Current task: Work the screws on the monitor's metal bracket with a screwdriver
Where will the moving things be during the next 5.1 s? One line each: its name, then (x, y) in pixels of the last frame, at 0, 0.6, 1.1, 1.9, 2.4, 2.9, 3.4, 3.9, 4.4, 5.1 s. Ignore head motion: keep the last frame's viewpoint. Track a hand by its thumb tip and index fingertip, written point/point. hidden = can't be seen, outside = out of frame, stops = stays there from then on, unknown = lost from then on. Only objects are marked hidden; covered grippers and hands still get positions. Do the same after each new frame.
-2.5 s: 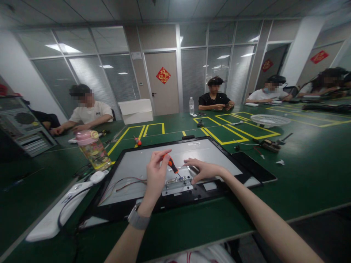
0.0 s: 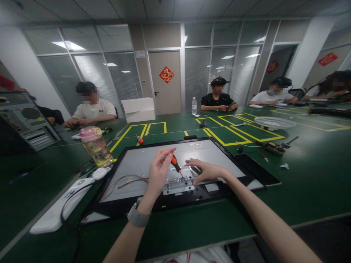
left hand: (171, 154)/(175, 150) (174, 154)/(176, 150) (174, 156)/(178, 151) (172, 155)/(176, 151) (173, 155)/(176, 150) (171, 156)/(177, 148) (176, 158)/(180, 151) (174, 157)/(180, 150) (172, 156)/(177, 147) (180, 159)/(180, 152)

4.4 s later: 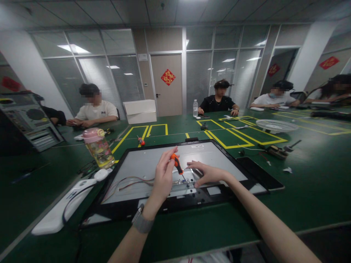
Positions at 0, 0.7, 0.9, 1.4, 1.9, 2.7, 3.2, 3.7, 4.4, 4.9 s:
orange and black screwdriver: (179, 167) (180, 168) (180, 168) (178, 166) (178, 165) (164, 159) (170, 161) (168, 161) (169, 165) (165, 166)
left hand: (174, 158)/(179, 150) (182, 162)/(182, 154) (177, 160)/(180, 151) (179, 163)/(179, 148) (177, 161)/(174, 148) (166, 155)/(162, 145) (174, 160)/(173, 149) (171, 158)/(168, 148) (173, 161)/(171, 156) (166, 156)/(169, 159)

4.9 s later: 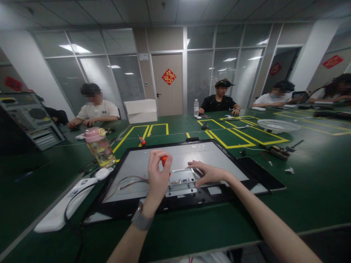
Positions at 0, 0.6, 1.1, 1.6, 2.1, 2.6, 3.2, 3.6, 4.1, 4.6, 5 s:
left hand: (167, 156)/(170, 159) (167, 153)/(169, 156) (166, 153)/(169, 154) (164, 152)/(165, 154) (165, 152)/(165, 153) (166, 153)/(166, 153) (165, 153)/(166, 152) (165, 154)/(168, 152) (159, 153)/(165, 150) (159, 154)/(165, 153) (161, 153)/(166, 153)

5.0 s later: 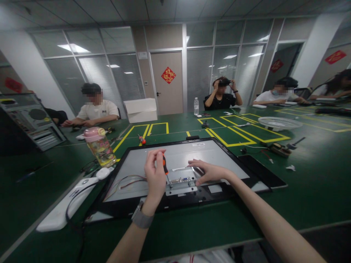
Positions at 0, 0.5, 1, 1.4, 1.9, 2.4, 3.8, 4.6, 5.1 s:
orange and black screwdriver: (165, 166) (164, 165) (165, 165) (163, 167) (166, 164) (167, 164) (160, 154) (179, 162) (186, 165)
left hand: (160, 152)/(165, 152) (162, 151)/(165, 152) (160, 151)/(165, 151) (159, 151)/(164, 148) (166, 153)/(167, 148) (164, 154)/(170, 148) (161, 149)/(149, 143) (181, 161)/(175, 149) (190, 165)/(187, 152)

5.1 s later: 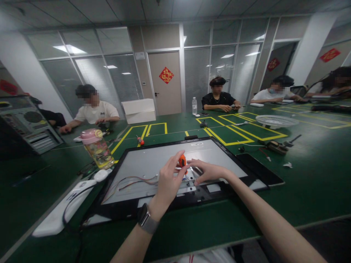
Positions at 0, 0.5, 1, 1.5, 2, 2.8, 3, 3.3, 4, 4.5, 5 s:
left hand: (188, 165)/(185, 152) (183, 163)/(178, 150) (184, 164)/(182, 151) (186, 165)/(183, 152) (188, 167)/(184, 153) (188, 167)/(186, 153) (188, 168)/(186, 155) (186, 166)/(183, 154) (178, 159)/(179, 155) (176, 160)/(182, 155) (175, 158)/(179, 153)

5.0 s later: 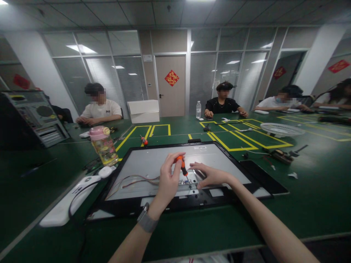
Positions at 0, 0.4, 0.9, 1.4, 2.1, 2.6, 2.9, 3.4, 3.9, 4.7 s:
left hand: (180, 160)/(185, 155) (176, 157)/(182, 155) (173, 156)/(179, 155) (172, 155)/(176, 151) (173, 156)/(177, 153) (173, 156)/(178, 153) (176, 156)/(178, 153) (174, 155)/(179, 153) (173, 155)/(178, 153) (179, 158)/(181, 154)

